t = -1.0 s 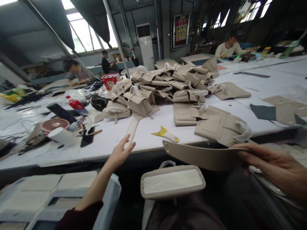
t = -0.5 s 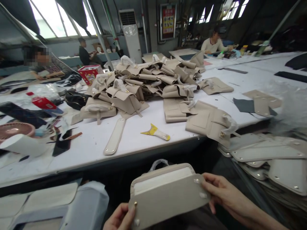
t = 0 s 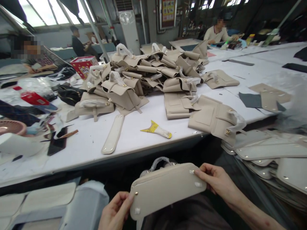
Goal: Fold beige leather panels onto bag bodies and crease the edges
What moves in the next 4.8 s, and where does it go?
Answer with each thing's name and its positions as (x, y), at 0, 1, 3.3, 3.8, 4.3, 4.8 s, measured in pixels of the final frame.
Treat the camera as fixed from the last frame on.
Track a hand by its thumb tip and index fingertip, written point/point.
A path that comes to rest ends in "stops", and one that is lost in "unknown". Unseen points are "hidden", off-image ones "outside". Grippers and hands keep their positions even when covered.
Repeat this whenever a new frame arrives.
beige leather base panel with metal studs: (168, 190) (168, 184) (169, 183) (167, 184) (165, 183) (166, 188)
left hand: (135, 193)/(133, 202) (133, 188)/(130, 200) stops
right hand: (194, 170)/(201, 179) (194, 166)/(200, 176) (192, 168)/(198, 178) (192, 167)/(198, 176) (193, 167)/(198, 174) (199, 177)/(182, 171)

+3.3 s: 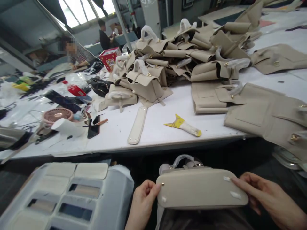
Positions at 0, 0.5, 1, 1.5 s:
beige leather base panel with metal studs: (201, 189) (199, 189) (195, 187) (197, 194)
right hand: (234, 179)/(241, 192) (234, 178)/(241, 190) (234, 178)/(242, 188) (244, 192)/(220, 180)

